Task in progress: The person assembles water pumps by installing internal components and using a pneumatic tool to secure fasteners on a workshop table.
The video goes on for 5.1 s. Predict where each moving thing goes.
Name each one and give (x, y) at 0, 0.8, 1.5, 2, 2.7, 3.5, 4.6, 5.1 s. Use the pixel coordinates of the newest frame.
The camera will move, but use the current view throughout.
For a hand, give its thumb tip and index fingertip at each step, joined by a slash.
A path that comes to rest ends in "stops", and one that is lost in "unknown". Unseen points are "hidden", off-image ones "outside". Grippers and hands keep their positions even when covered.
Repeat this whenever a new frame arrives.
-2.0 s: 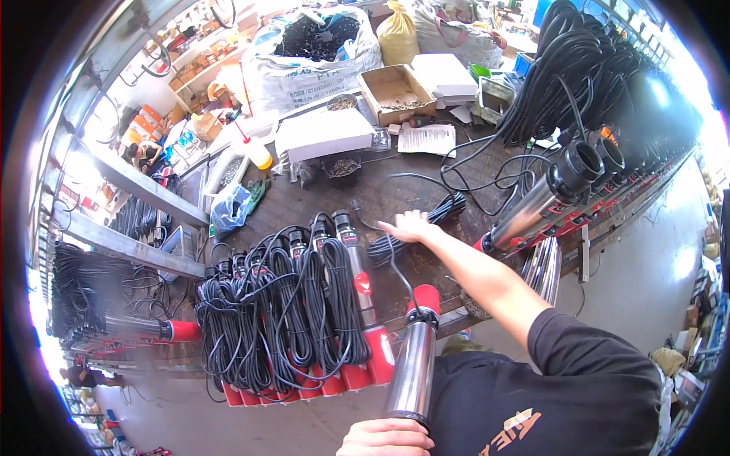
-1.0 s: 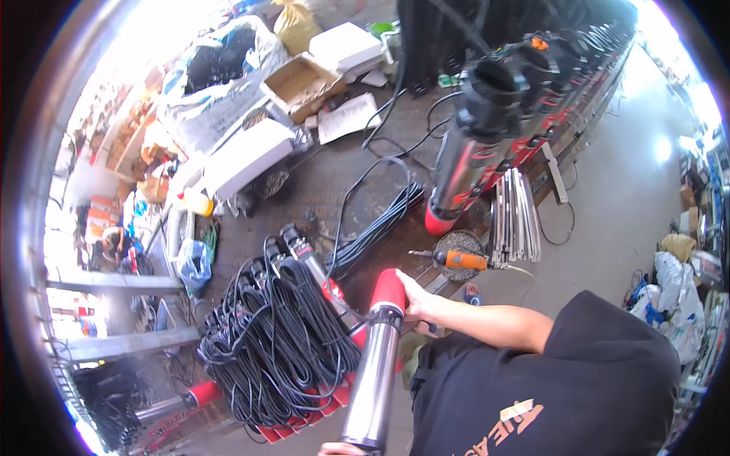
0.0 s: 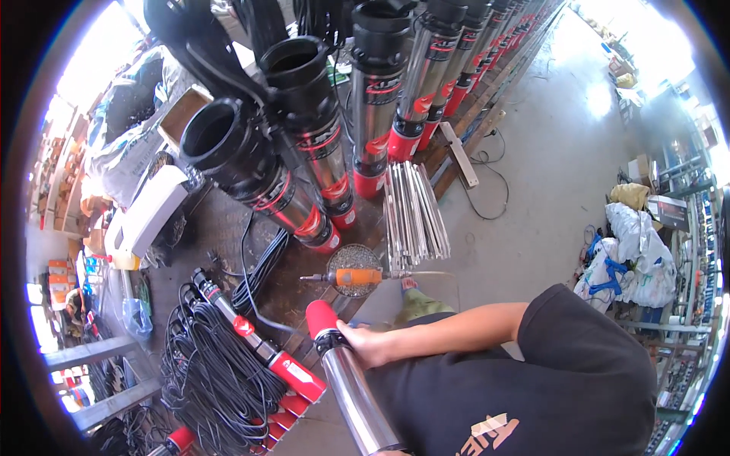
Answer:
steel water pump with red base: (351, 393) (352, 383) (366, 395) (368, 400) (370, 396) (368, 397) (257, 383) (274, 300)
perforated metal filter strip: hidden (449, 147) (310, 277) (287, 344) (264, 339) (317, 358) hidden (298, 319)
left hand: outside (313, 307)/(325, 306) (294, 291)/(291, 274) (289, 345)/(284, 333) (282, 331)/(264, 300) (335, 379)/(321, 348) (293, 360)/(278, 349) (285, 321)/(297, 323)
right hand: (335, 325)/(335, 353) (455, 169)/(469, 166) (311, 316)/(311, 300) (308, 347)/(322, 342) (291, 339)/(296, 333) (363, 341)/(340, 336) (306, 355)/(270, 337) (288, 326)/(292, 315)

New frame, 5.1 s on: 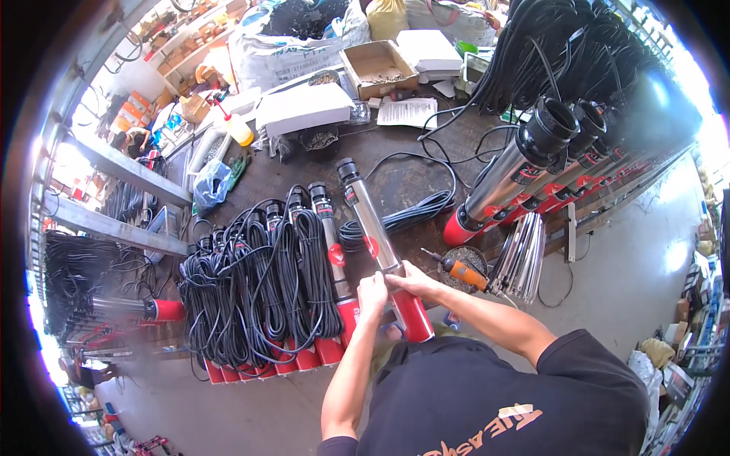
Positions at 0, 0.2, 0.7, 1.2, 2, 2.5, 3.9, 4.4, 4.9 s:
steel water pump with red base: (382, 249) (385, 246) (385, 247) (389, 247) (390, 250) stops
orange pneumatic screwdriver: (464, 272) (464, 272) (464, 272) (464, 272) (464, 272) (463, 262) (471, 269) (483, 270) (459, 257)
perforated metal filter strip: (391, 277) (394, 275) (395, 276) (397, 270) (398, 273) (406, 271) stops
left hand: (378, 272)/(382, 281) (380, 268)/(381, 277) (392, 264)/(381, 275) (397, 270)/(391, 269) (405, 280)/(396, 278) (418, 272)/(397, 266) (412, 275)/(395, 263) stops
right hand: (384, 277)/(388, 271) (393, 275)/(396, 274) (388, 277)/(397, 271) (399, 268)/(398, 255) (400, 271)/(400, 270) (461, 284)/(458, 280) (451, 249)/(436, 261) (473, 261)/(467, 258) (438, 252)/(442, 236)

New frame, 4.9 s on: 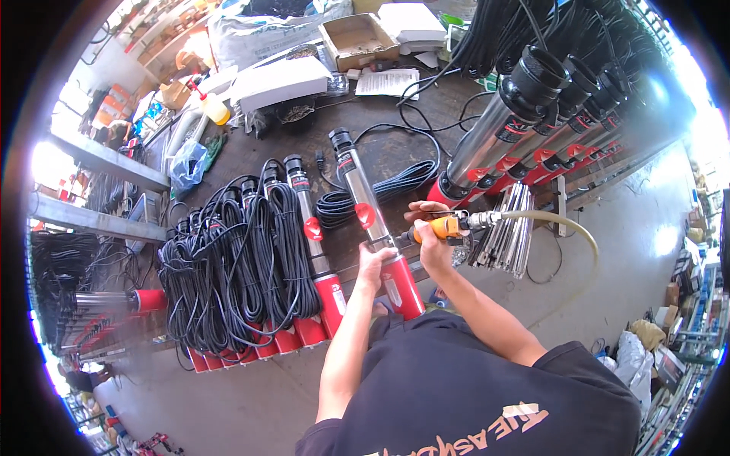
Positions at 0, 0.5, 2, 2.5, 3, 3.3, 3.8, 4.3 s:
orange pneumatic screwdriver: (441, 228) (438, 227) (432, 226) (432, 226) (457, 231) (519, 243) (519, 252) (515, 248)
left hand: (393, 249)/(377, 240) (395, 251)/(377, 241) (395, 249)/(377, 241) (393, 249)/(376, 241) (390, 253)/(368, 244) (455, 246)/(452, 245) (443, 236)/(444, 244) (448, 234)/(447, 240)
right hand: (420, 224)/(423, 206) (412, 223)/(423, 212) (404, 227)/(412, 218) (404, 226)/(413, 218) (427, 223)/(438, 210) (495, 228)/(508, 216) (498, 236)/(509, 229) (490, 235)/(502, 223)

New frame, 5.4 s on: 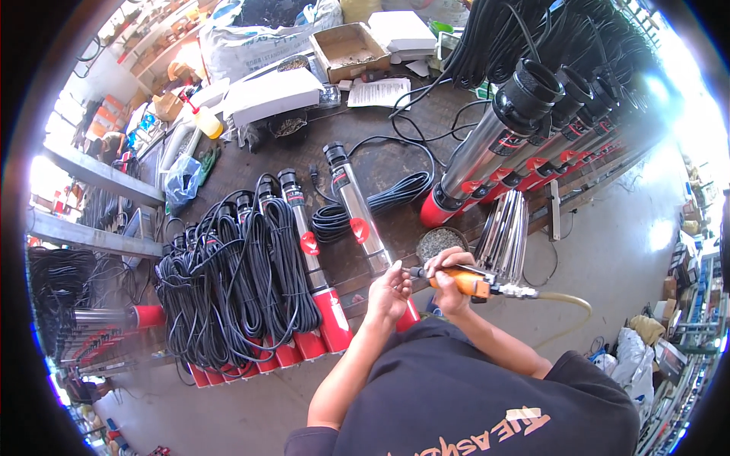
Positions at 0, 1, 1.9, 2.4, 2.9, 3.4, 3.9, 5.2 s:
orange pneumatic screwdriver: (462, 280) (427, 257) (403, 239) (413, 218) (395, 201) (375, 156) (370, 149) (391, 161)
perforated metal filter strip: (380, 261) (380, 263) (382, 277) stops
left hand: (396, 263)/(402, 268) (363, 268)/(368, 268) (353, 272)/(350, 261) (355, 228)/(366, 230) (353, 209)/(362, 208) (353, 181)/(357, 178) (346, 209)/(348, 203) (346, 189)/(353, 185)
right hand: (440, 273)/(448, 264) (398, 257)/(404, 250) (384, 237)/(388, 229) (383, 217)/(383, 199) (372, 200)/(369, 183) (356, 160)/(354, 150) (350, 154)/(350, 145) (367, 163)/(365, 150)

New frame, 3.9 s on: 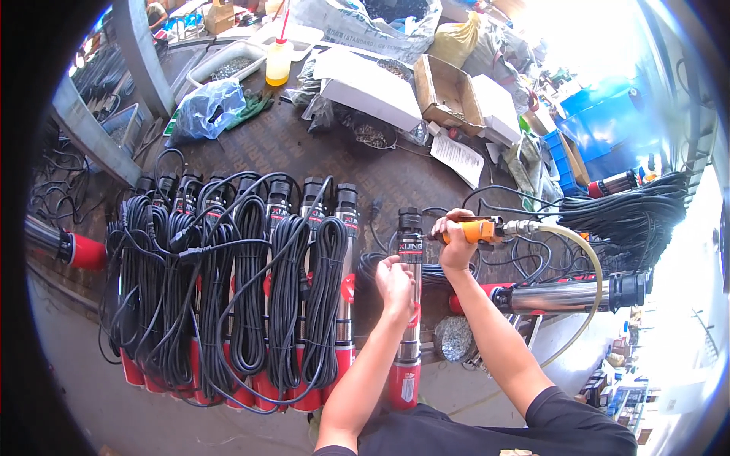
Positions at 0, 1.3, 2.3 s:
orange pneumatic screwdriver: (471, 231) (502, 264) (477, 230)
left hand: (394, 262)/(398, 256) (419, 250)/(427, 250) (421, 239)/(426, 237)
right hand: (448, 222)/(451, 213) (479, 253)/(483, 239) (452, 224)/(455, 214)

